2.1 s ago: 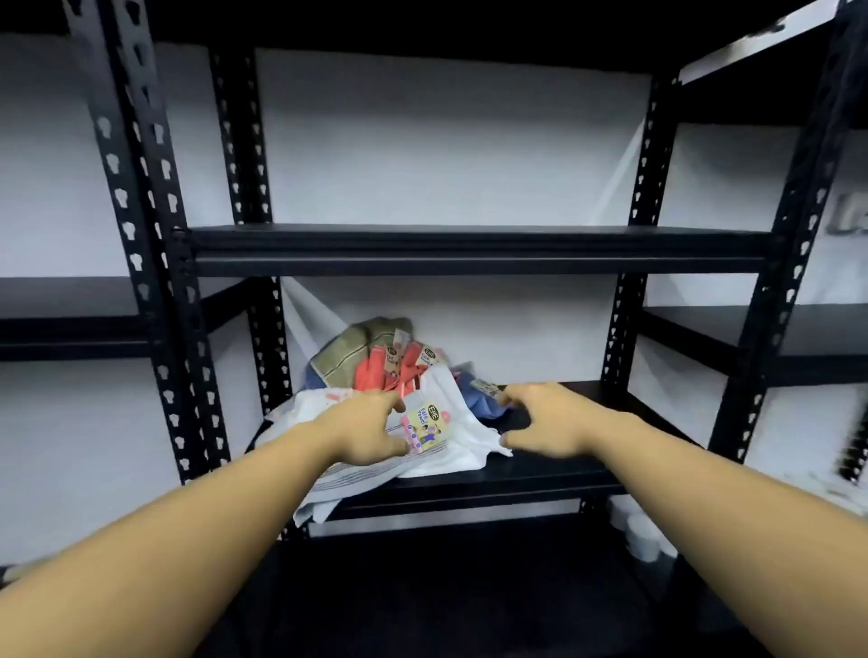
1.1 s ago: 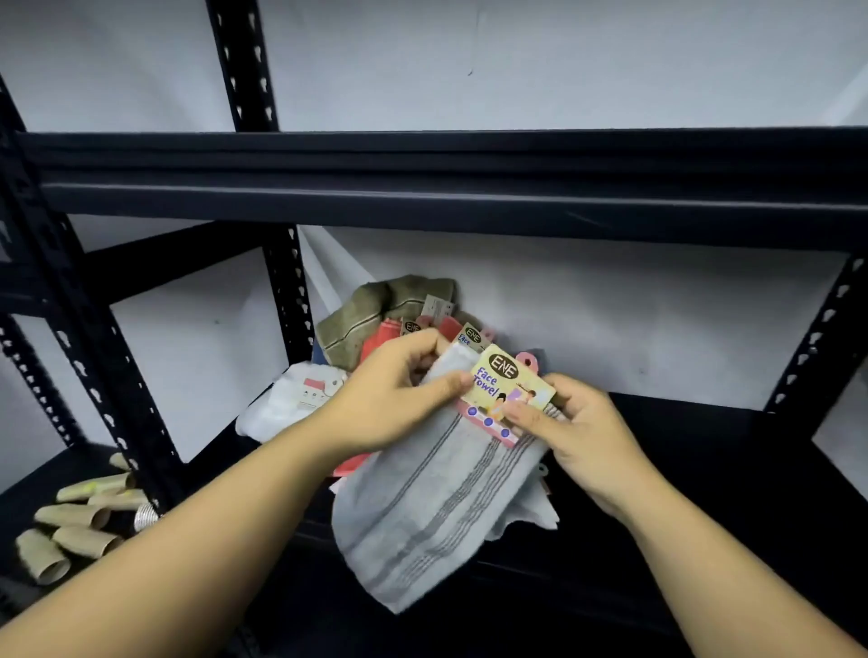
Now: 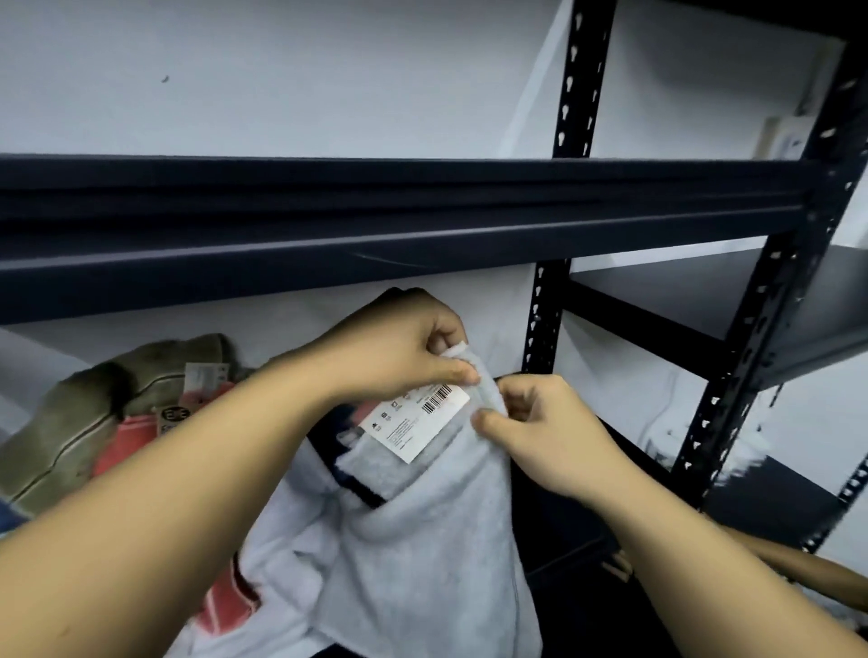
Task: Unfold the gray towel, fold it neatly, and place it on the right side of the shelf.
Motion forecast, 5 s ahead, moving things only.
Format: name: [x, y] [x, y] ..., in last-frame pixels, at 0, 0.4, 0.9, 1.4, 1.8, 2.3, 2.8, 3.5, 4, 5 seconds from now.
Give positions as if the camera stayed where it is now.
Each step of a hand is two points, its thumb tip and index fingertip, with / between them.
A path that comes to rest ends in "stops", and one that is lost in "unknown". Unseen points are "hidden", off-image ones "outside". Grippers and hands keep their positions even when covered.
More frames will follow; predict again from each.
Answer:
gray striped face towel: [434, 529] [505, 510] [546, 477] [535, 502] [526, 505] [519, 477] [571, 471] [529, 460] [541, 440] [588, 463]
left hand: [479, 375]/[457, 368] [481, 366]/[459, 371] [485, 339]/[445, 346] [383, 448]/[375, 455] [386, 470]/[390, 457] [597, 532]/[569, 498] [507, 398]/[504, 401] [445, 385]/[459, 357] [476, 384]/[490, 353] [516, 413]/[529, 380]
right hand: [476, 418]/[485, 427] [468, 429]/[466, 415] [528, 480]/[528, 462] [563, 433]/[564, 438] [544, 428]/[548, 415] [581, 458]/[582, 447] [600, 458]/[600, 456] [536, 488]/[521, 468] [499, 516]/[464, 465] [532, 483]/[523, 434]

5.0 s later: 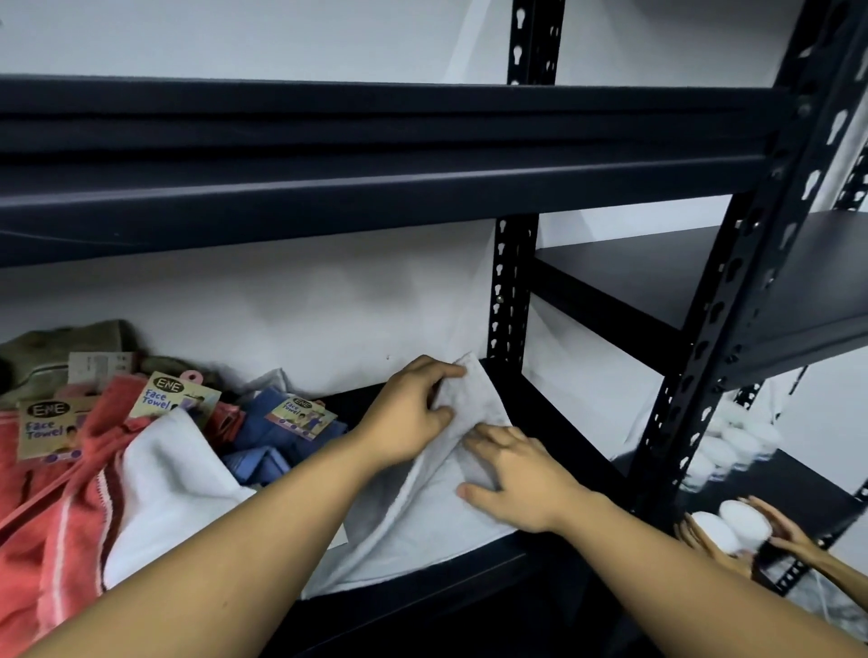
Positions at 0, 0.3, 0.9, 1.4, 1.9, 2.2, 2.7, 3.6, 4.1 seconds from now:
gray striped face towel: [427, 495] [468, 508] [410, 492] [361, 525] [361, 525] [368, 531] [348, 546] [322, 562] [286, 548]
left hand: [444, 409]/[463, 372] [481, 443]/[495, 408] [494, 493]/[506, 478] [364, 507]/[347, 462] [370, 504]/[356, 457] [406, 523]/[410, 478] [442, 521]/[452, 474] [359, 558]/[355, 491] [354, 554]/[355, 489]
right hand: [458, 487]/[463, 430] [519, 436]/[515, 412] [521, 430]/[513, 430] [377, 500]/[378, 456] [486, 452]/[493, 439] [511, 464]/[532, 467] [518, 431]/[509, 374] [374, 516]/[361, 499] [385, 481]/[384, 447]

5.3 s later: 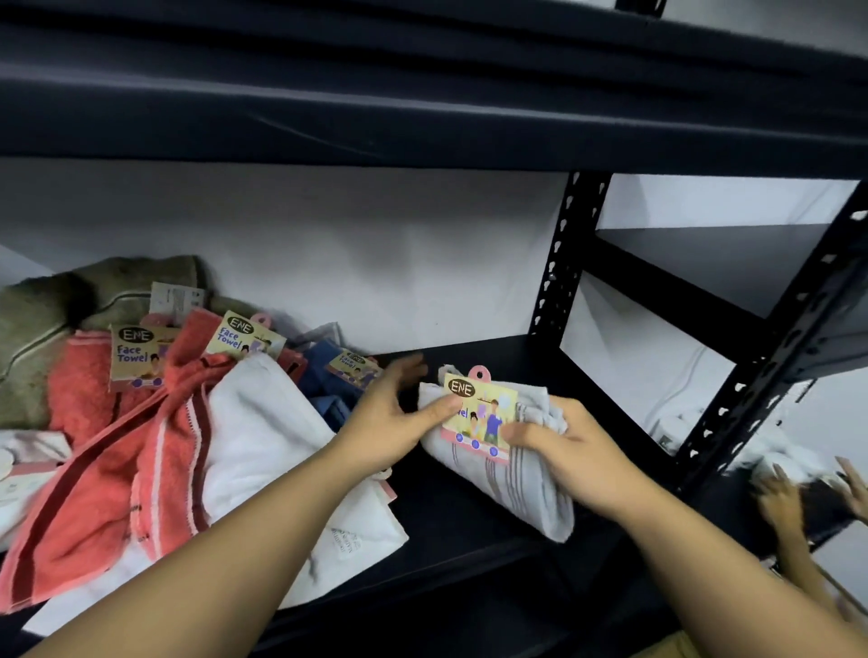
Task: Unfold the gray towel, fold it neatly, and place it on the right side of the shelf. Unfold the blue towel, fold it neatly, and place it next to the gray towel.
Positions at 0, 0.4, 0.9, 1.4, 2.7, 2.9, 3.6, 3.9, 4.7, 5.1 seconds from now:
gray striped face towel: [502, 461] [523, 445] [525, 442] [520, 381] [540, 361] stops
blue face towel: [339, 380] [339, 380] [339, 380] [339, 380] [337, 391] [340, 385] [404, 352] [446, 415] [545, 515] [520, 536]
left hand: [462, 400]/[434, 363] [486, 377]/[469, 388] [471, 407]/[456, 377] [471, 434]/[450, 393] [331, 453]/[307, 397] [331, 452]/[306, 391] [329, 459]/[295, 386] [362, 422]/[339, 377] [515, 371]/[549, 352] [516, 390]/[506, 387]
right hand: [502, 432]/[479, 413] [541, 412]/[545, 400] [504, 409]/[528, 381] [505, 382]/[519, 349] [344, 384]/[375, 388] [361, 382]/[376, 374] [499, 290]/[511, 281] [480, 339]/[483, 314] [540, 357]/[563, 382] [494, 426]/[495, 414]

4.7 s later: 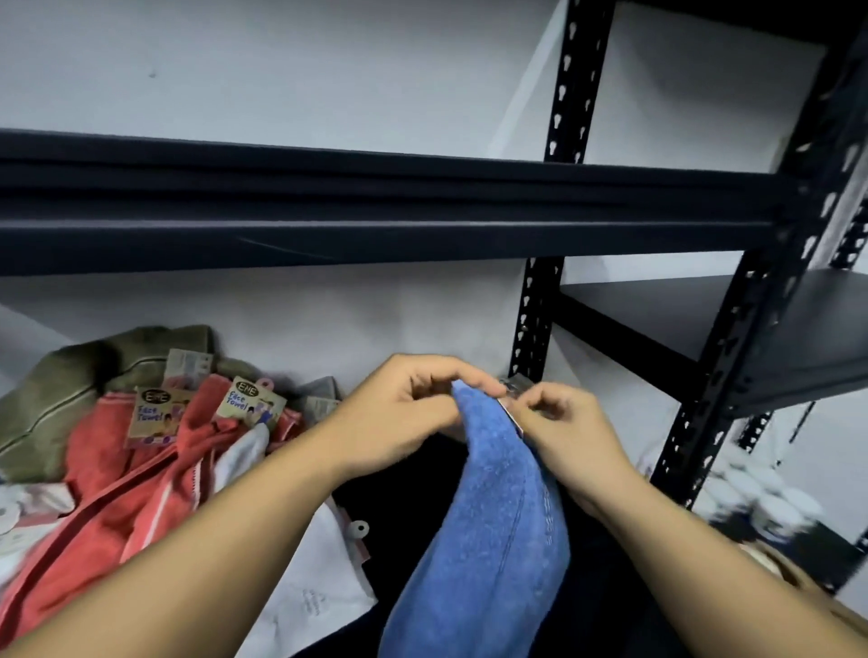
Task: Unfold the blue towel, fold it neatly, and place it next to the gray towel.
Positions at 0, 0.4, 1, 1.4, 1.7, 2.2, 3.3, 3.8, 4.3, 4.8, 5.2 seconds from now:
blue face towel: [488, 543] [465, 561] [471, 541] [446, 528] [436, 517] [455, 507] [432, 487] [434, 501] [434, 491] [435, 495] [441, 499]
left hand: [465, 414]/[493, 398] [471, 433]/[463, 430] [445, 412]/[429, 412] [408, 393]/[388, 399] [346, 430]/[322, 441] [344, 481]/[325, 485] [532, 542]/[517, 500] [534, 493]/[525, 501] [545, 498]/[536, 496] [557, 505]/[548, 507] [573, 512]/[564, 519]
right hand: [494, 402]/[514, 424] [444, 463]/[453, 454] [490, 496]/[475, 480] [481, 512]/[483, 502] [521, 481]/[529, 486] [507, 442]/[514, 430] [568, 472]/[553, 470] [572, 486]/[558, 481] [580, 482]/[572, 478] [574, 519]/[573, 515] [578, 515]/[574, 517]

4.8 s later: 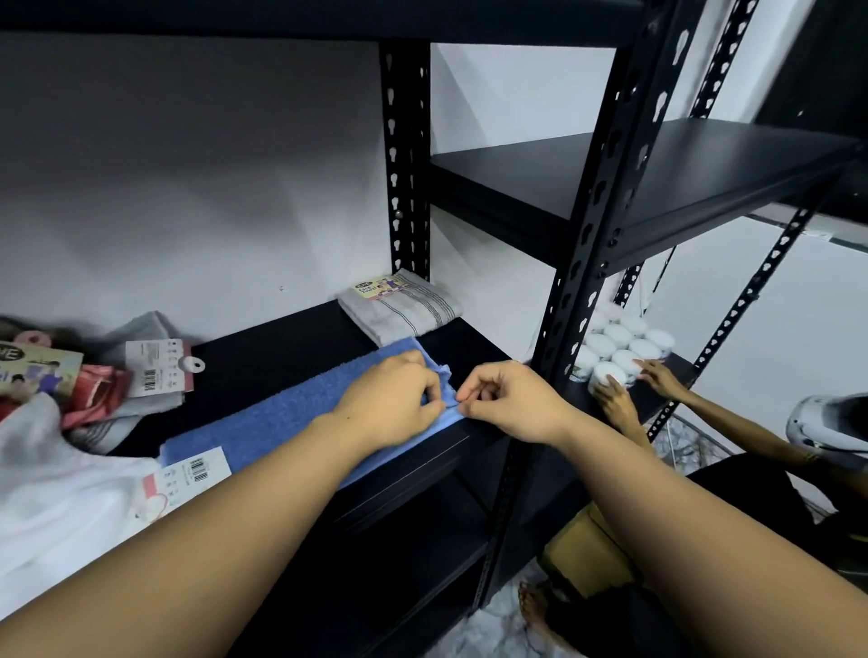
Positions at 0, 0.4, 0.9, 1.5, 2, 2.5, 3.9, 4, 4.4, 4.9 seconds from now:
blue face towel: [305, 423] [314, 426] [309, 428] [307, 432] [309, 430] [333, 413] [313, 439] [313, 439] [335, 430] [337, 419]
left hand: [444, 400]/[436, 403] [460, 402]/[452, 411] [434, 406]/[421, 374] [443, 406]/[445, 397] [447, 409]/[455, 401] [355, 459]/[371, 448] [281, 466]/[249, 405] [281, 466]/[249, 404] [281, 467]/[251, 407] [309, 458]/[326, 412]
right hand: [463, 408]/[462, 405] [467, 403]/[462, 406] [466, 407]/[475, 408] [465, 417]/[482, 409] [460, 401]/[473, 411] [462, 406]/[473, 402] [360, 399]/[370, 355] [377, 391]/[383, 352] [407, 384]/[434, 380] [416, 367]/[391, 308]

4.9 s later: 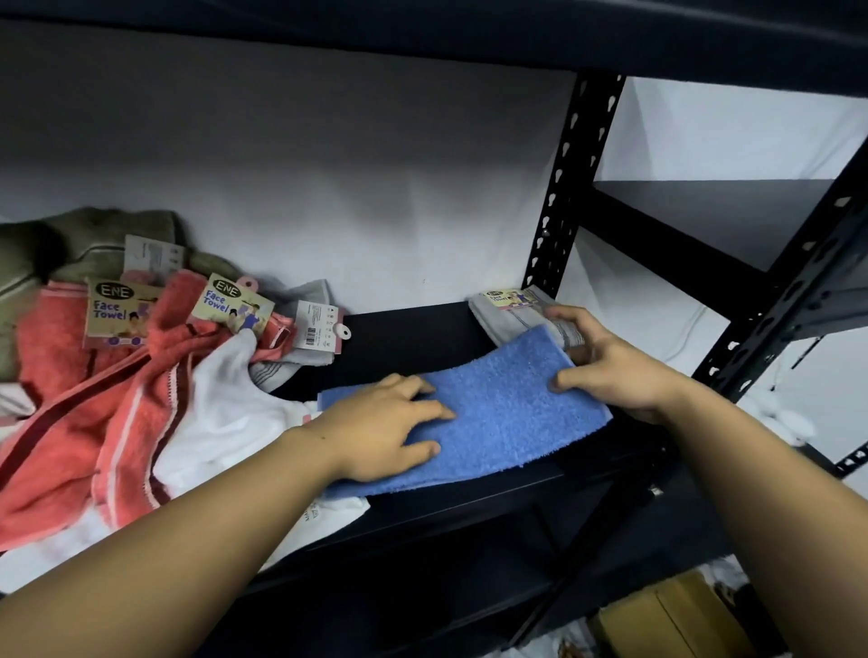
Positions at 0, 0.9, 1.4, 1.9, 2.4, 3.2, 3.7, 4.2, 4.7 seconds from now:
blue face towel: [481, 414] [477, 439] [455, 457] [446, 436] [436, 432] [456, 422] [456, 426] [448, 431] [474, 452]
left hand: [439, 442]/[457, 404] [409, 471]/[403, 414] [407, 480]/[390, 419] [407, 480]/[393, 420] [401, 465]/[388, 401] [434, 475]/[437, 468] [427, 476]/[434, 465] [416, 519]/[436, 473] [460, 484]/[467, 472]
right hand: [551, 384]/[538, 322] [445, 395]/[432, 372] [399, 452]/[393, 416] [438, 415]/[434, 372] [441, 420]/[434, 382] [493, 475]/[487, 450] [518, 469]/[506, 451] [436, 525]/[440, 457] [470, 502]/[471, 475]

